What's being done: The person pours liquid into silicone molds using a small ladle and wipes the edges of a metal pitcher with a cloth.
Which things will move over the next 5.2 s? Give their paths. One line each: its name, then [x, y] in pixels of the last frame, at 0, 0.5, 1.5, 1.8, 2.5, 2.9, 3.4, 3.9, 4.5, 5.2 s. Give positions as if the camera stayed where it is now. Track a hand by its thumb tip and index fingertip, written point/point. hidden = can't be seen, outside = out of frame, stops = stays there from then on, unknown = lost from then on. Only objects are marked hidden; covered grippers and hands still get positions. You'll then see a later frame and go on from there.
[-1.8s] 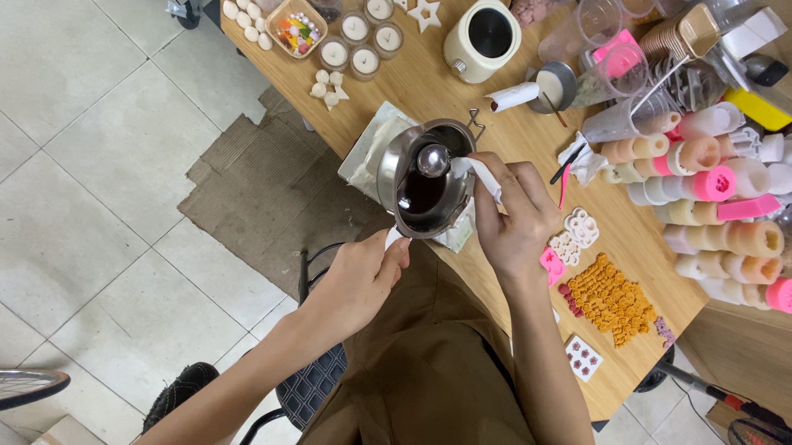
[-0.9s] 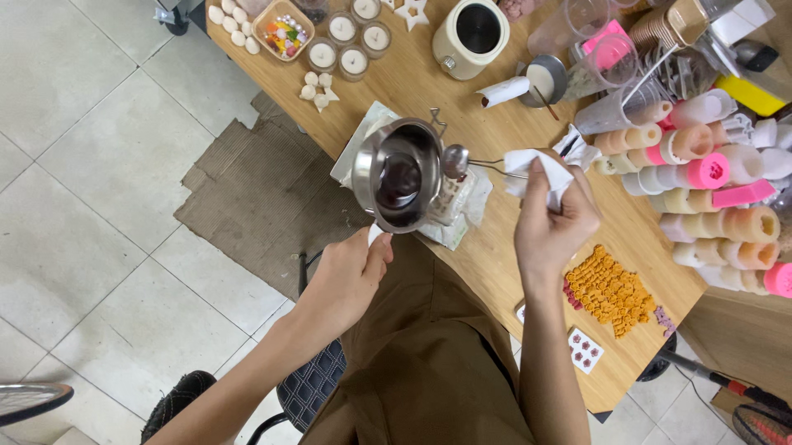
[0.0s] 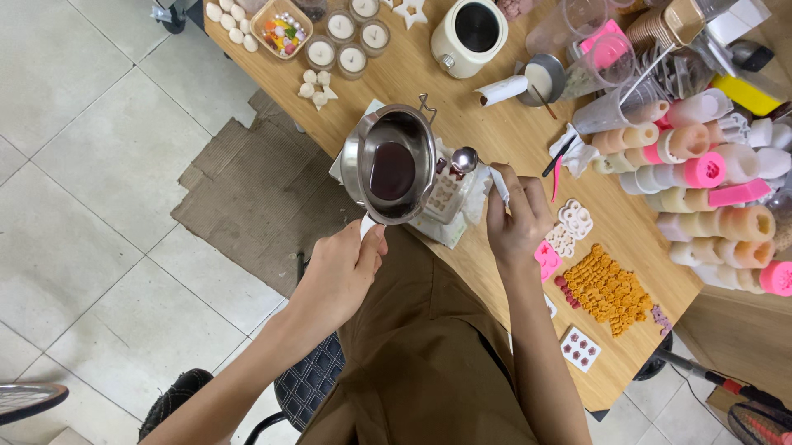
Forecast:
steel melting pot with white handle: [390, 164] [387, 165] [390, 168] [401, 175] [398, 176] [396, 177] [401, 177] [381, 162] stops
small metal ladle: [467, 161] [465, 163] [475, 156] [425, 161] [408, 171] [407, 172] [417, 173] [462, 175] [465, 181] [468, 178]
white tissue cloth: [497, 183] [484, 191] [541, 181] [485, 180] [441, 183] [446, 179] [467, 174] [524, 184] [506, 191] [491, 195]
right hand: [500, 179]/[500, 165] [486, 188]/[487, 175] [546, 174]/[545, 159] [489, 175]/[485, 160] [444, 184]/[442, 163] [447, 180]/[446, 161] [464, 171]/[466, 152] [524, 178]/[526, 166] [505, 190]/[509, 175] [493, 197]/[499, 180]

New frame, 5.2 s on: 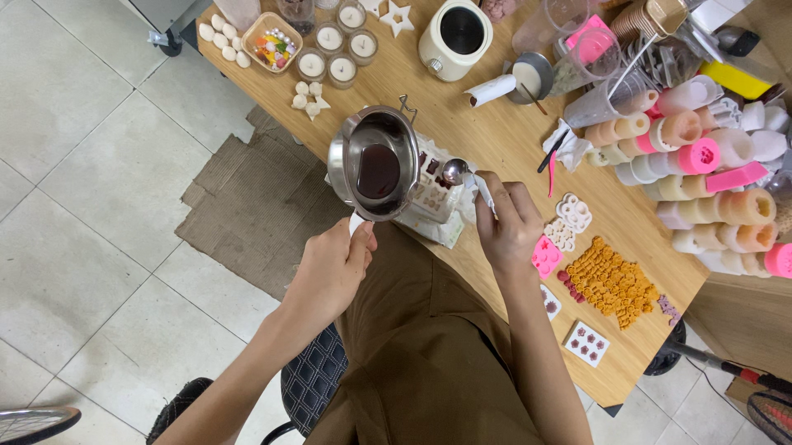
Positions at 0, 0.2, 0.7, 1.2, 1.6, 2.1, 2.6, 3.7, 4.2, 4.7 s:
steel melting pot with white handle: [374, 163] [374, 163] [377, 167] [390, 174] [387, 176] [386, 175] [384, 171] stops
small metal ladle: [457, 172] [457, 172] [454, 160] [406, 167] [400, 171] [400, 173] [422, 172] [448, 182] stops
white tissue cloth: [480, 188] [479, 189] [523, 168] [443, 172] [433, 174] [442, 171] [486, 169] [486, 189] [477, 191] [493, 187]
right hand: [483, 189]/[487, 172] [482, 191]/[485, 173] [523, 161]/[521, 150] [443, 174]/[445, 152] [436, 177]/[433, 156] [443, 171]/[440, 151] [485, 165]/[487, 154] [485, 188]/[487, 172] [477, 192]/[479, 176] [495, 183]/[494, 167]

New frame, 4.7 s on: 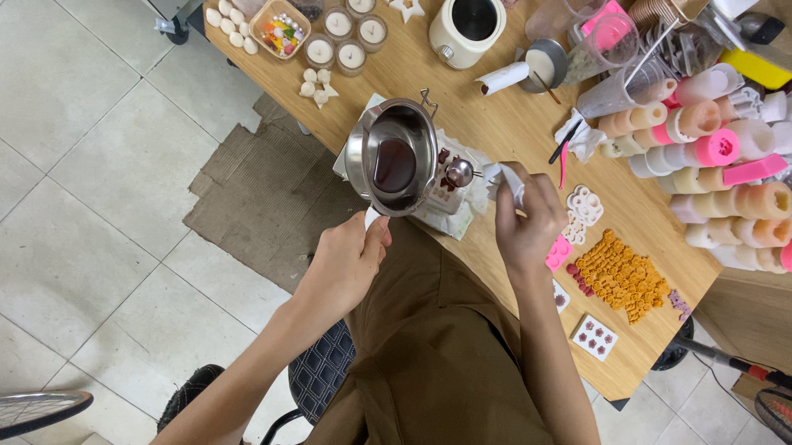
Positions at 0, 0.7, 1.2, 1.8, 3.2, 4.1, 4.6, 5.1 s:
small metal ladle: [462, 172] [425, 155] [410, 162] [414, 165] [455, 188] stops
white tissue cloth: [507, 182] [483, 160] [441, 168] [459, 167] [490, 198] [509, 193] [500, 197] [483, 200]
right hand: [509, 178]/[509, 161] [484, 159]/[484, 141] [444, 170]/[442, 148] [457, 164]/[460, 145] [492, 197]/[495, 182] [511, 189]/[511, 174] [499, 196]/[501, 182] [484, 200]/[484, 186]

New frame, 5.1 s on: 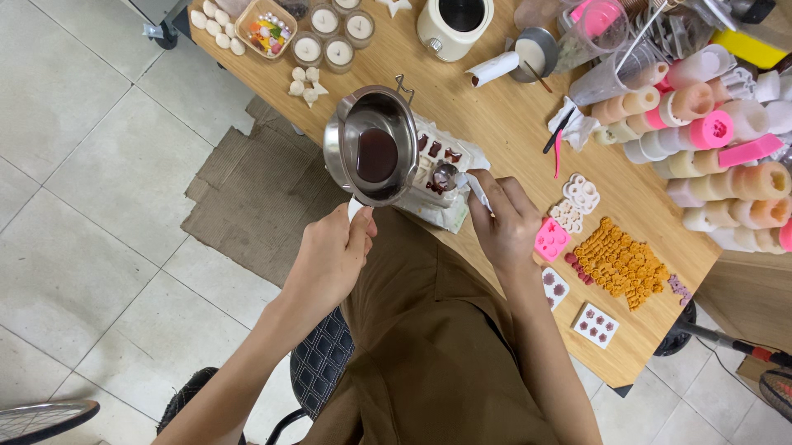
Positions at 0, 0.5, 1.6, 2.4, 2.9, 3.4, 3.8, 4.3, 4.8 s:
steel melting pot with white handle: [371, 146] [370, 146] [369, 149] [366, 153] [379, 158] [384, 162] [377, 157] [343, 139] [345, 143]
small metal ladle: [447, 177] [445, 178] [437, 156] [440, 150] [396, 149] [395, 158] [400, 157] [434, 155] [429, 153]
white tissue cloth: [474, 187] [469, 187] [459, 170] [476, 170] [429, 159] [425, 164] [461, 155] [474, 163] [449, 174]
left hand: [369, 209]/[367, 241] [368, 209]/[368, 244] [367, 210]/[366, 241] [366, 212]/[364, 246] [373, 219]/[370, 249] [378, 220]/[374, 249] [372, 216]/[368, 245] [345, 200]/[347, 233] [348, 205]/[350, 239]
right hand: [475, 186]/[473, 172] [469, 187]/[468, 173] [461, 172]/[459, 154] [475, 164]/[476, 149] [432, 162]/[429, 141] [428, 167]/[424, 147] [459, 152]/[461, 135] [472, 163]/[475, 145] [453, 176]/[452, 158]

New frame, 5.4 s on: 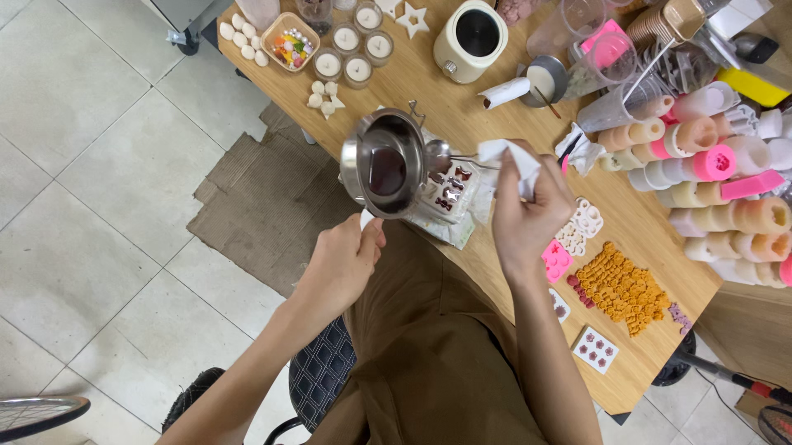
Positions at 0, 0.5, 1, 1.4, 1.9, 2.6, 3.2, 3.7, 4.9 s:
steel melting pot with white handle: [385, 163] [399, 174] [401, 175] [393, 170] [378, 148] [377, 150] [377, 150] [378, 154] [401, 172]
small metal ladle: [439, 156] [411, 168] [412, 170] [418, 172] [450, 178] [445, 176] [444, 175] [457, 170] [414, 167]
white tissue cloth: [511, 162] [438, 176] [441, 176] [479, 171] [496, 184] [468, 196] [464, 200] [508, 187] [449, 171]
left hand: [380, 219]/[375, 250] [391, 232]/[383, 258] [392, 230]/[384, 258] [386, 224]/[380, 253] [376, 208]/[373, 238] [375, 209]/[371, 242] [374, 210]/[370, 241] [375, 212]/[370, 243] [391, 229]/[385, 251]
right hand: [508, 157]/[508, 144] [439, 181]/[439, 159] [442, 179]/[442, 159] [475, 165]/[479, 151] [496, 182]/[499, 167] [470, 198]/[472, 179] [466, 201]/[467, 184] [510, 184]/[511, 165] [449, 171]/[450, 153]

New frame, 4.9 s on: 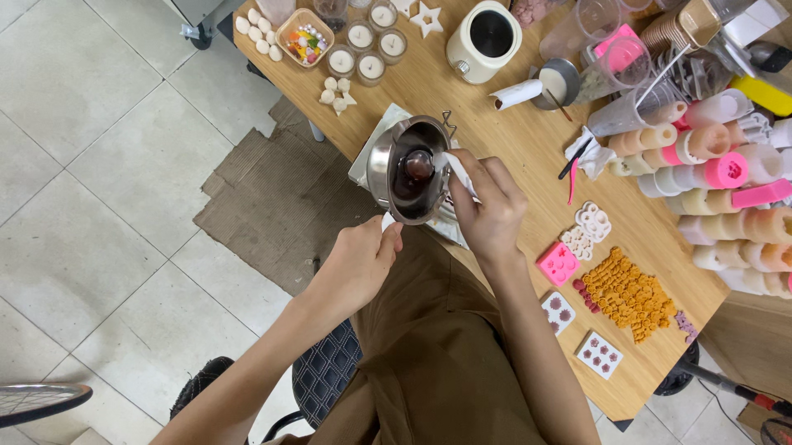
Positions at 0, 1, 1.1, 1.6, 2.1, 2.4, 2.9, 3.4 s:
steel melting pot with white handle: [408, 169] [370, 145] [370, 141] [372, 141] [372, 142] [371, 142] [398, 159] [450, 203]
small metal ladle: [421, 164] [434, 169] [433, 167] [437, 162] [438, 163] [442, 160] [446, 154] [469, 198]
white tissue cloth: [455, 169] [481, 171] [477, 171] [468, 171] [463, 175] [489, 165] [515, 156] [523, 201]
left hand: [397, 226]/[391, 248] [369, 200]/[366, 227] [370, 197]/[366, 224] [372, 197]/[368, 226] [371, 197]/[368, 227] [371, 200]/[366, 229] [387, 213]/[382, 244] [419, 253]/[411, 279]
right hand: [455, 169]/[457, 151] [479, 168]/[479, 154] [477, 167]/[476, 152] [470, 170]/[471, 154] [466, 175]/[468, 159] [490, 159]/[489, 146] [513, 150]/[509, 146] [516, 195]/[518, 181]

